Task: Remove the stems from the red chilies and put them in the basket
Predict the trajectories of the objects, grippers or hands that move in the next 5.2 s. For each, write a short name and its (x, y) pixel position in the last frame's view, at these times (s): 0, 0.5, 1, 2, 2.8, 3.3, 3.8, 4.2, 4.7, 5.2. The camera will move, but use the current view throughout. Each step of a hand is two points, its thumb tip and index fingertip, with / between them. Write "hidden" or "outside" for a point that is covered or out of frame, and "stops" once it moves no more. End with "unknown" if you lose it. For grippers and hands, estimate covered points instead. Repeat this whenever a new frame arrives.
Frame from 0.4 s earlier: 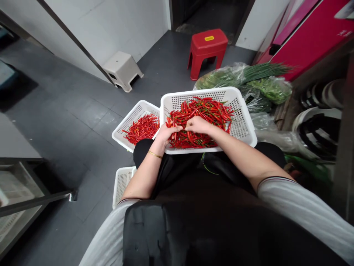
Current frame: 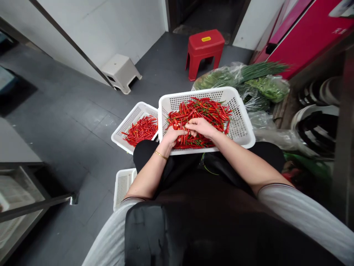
bunch of red chilies: (178, 129) (177, 127) (179, 133) (180, 130) (176, 130) (171, 129) hidden hidden hidden hidden
left hand: (189, 132)/(185, 131) (189, 130)/(184, 129) (186, 127)/(185, 126) (184, 136)/(183, 132) (184, 131)/(182, 127) (176, 132)/(173, 129) (134, 120)/(127, 117) (191, 130)/(187, 129) (191, 129)/(188, 127) (191, 123)/(189, 121)
right hand: (183, 125)/(188, 128) (191, 123)/(192, 122) (183, 133)/(187, 140) (188, 131)/(190, 133) (188, 124)/(191, 126) (193, 127)/(194, 125) (181, 136)/(184, 134) (189, 124)/(192, 127) (190, 127)/(192, 130) (191, 128)/(193, 135)

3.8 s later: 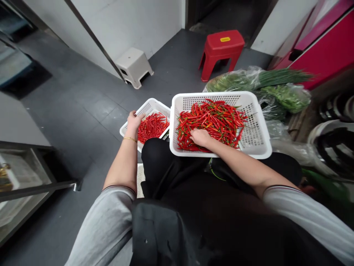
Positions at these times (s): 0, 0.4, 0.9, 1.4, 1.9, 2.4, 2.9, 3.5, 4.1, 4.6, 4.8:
bunch of red chilies: hidden hidden (195, 129) (200, 125) (187, 130) (199, 138) (201, 138) (198, 135) (180, 127) (199, 129) (198, 133)
left hand: (146, 115)/(138, 111) (204, 132)/(200, 130) (205, 131)/(200, 128) (207, 124)/(204, 123) (196, 127)/(195, 129) (205, 131)/(205, 134) (208, 132)/(206, 138) (207, 142)/(202, 146) (192, 128)/(185, 131) (208, 135)/(201, 136) (208, 137)/(202, 141)
right hand: (190, 137)/(193, 135) (203, 126)/(205, 128) (203, 128)/(204, 132) (203, 130)/(204, 137) (199, 130)/(201, 131) (203, 124)/(206, 126) (205, 129)/(206, 134) (202, 129)/(203, 134) (193, 142)/(194, 144) (201, 123)/(206, 127) (199, 129)/(203, 131)

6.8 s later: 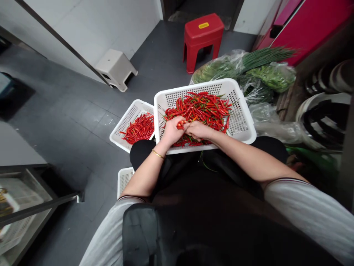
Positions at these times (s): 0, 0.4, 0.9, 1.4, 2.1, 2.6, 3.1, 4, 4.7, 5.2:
bunch of red chilies: (180, 126) (160, 124) (164, 126) (170, 124) (166, 129) (171, 126) (159, 124) (160, 123) (156, 125) (169, 125)
left hand: (189, 123)/(184, 124) (169, 119)/(168, 121) (172, 124)/(170, 128) (182, 127)/(175, 126) (176, 128)/(171, 128) (181, 129)/(178, 125) (170, 126)/(166, 123) (170, 123)/(166, 122) (169, 126)/(165, 124) (179, 128)/(174, 125)
right hand: (185, 129)/(188, 135) (180, 135)/(180, 135) (174, 132)/(178, 130) (176, 117)/(178, 121) (189, 126)/(188, 124) (177, 116)/(183, 127) (180, 135)/(182, 135) (178, 122)/(180, 123) (175, 134)/(179, 132) (177, 122)/(180, 125)

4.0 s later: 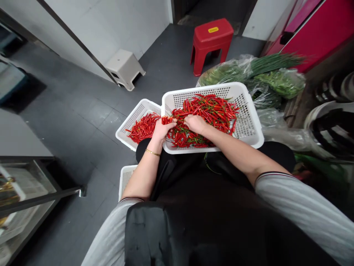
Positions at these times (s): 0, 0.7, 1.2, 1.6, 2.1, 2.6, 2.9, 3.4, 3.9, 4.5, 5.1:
bunch of red chilies: (167, 122) (164, 123) (176, 124) (172, 127) (136, 121) hidden hidden hidden hidden hidden hidden
bunch of red chilies: hidden hidden hidden hidden hidden (182, 125) (179, 124) (179, 130) (174, 127) (186, 125) (183, 128)
left hand: (177, 122)/(173, 121) (177, 125)/(173, 123) (185, 128)/(181, 125) (181, 122)/(180, 122) (145, 123)/(135, 116) (192, 130)/(188, 129) (184, 116)/(185, 121) (183, 119)/(184, 126) (176, 118)/(175, 124) (194, 130)/(189, 128) (185, 120)/(184, 125)
right hand: (184, 122)/(185, 123) (181, 134)/(184, 132) (184, 122)/(187, 125) (181, 129)/(187, 137) (189, 136)/(188, 137) (186, 125)/(187, 126) (180, 126)/(184, 133) (175, 150)/(187, 152) (189, 143)/(188, 144) (191, 125)/(188, 124) (189, 139)/(189, 142)

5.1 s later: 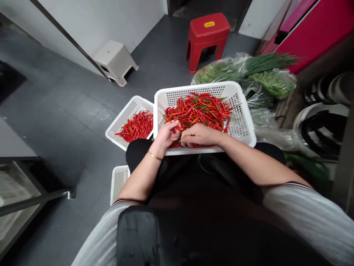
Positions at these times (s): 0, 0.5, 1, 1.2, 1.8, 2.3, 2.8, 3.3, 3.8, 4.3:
bunch of red chilies: (176, 131) (168, 132) (180, 130) (179, 129) (169, 128) (183, 136) (181, 132) (191, 131) (186, 132) (180, 133)
left hand: (178, 122)/(177, 127) (174, 127)/(175, 126) (190, 123)/(187, 126) (185, 120)/(184, 125) (172, 122)/(175, 121) (193, 129)/(190, 134) (191, 127)/(188, 130) (202, 134)/(197, 134) (198, 137)/(189, 138) (190, 128)/(184, 131)
right hand: (182, 143)/(182, 145) (185, 137)/(184, 141) (188, 129)/(188, 127) (185, 131)/(189, 136) (195, 140)/(195, 141) (192, 121)/(194, 121) (207, 131)/(209, 134) (200, 125)/(205, 127) (194, 128)/(197, 132) (196, 131)/(201, 135)

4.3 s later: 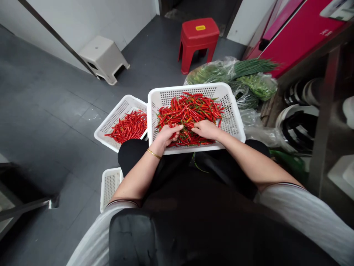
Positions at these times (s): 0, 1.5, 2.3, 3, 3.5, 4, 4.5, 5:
bunch of red chilies: (174, 132) (174, 125) (182, 127) (176, 134) (179, 131) (171, 128) (180, 128) (186, 120)
left hand: (185, 127)/(178, 129) (183, 121)/(179, 123) (186, 129)/(187, 130) (185, 126)/(183, 129) (192, 136)/(185, 137) (180, 129)/(178, 127) (191, 134)/(186, 131) (200, 125)/(193, 122)
right hand: (190, 130)/(195, 134) (182, 121)/(182, 121) (187, 130)/(194, 132) (186, 127)/(186, 126) (182, 127)/(189, 134) (195, 138)/(194, 136) (192, 124)/(195, 132) (191, 116)/(196, 123)

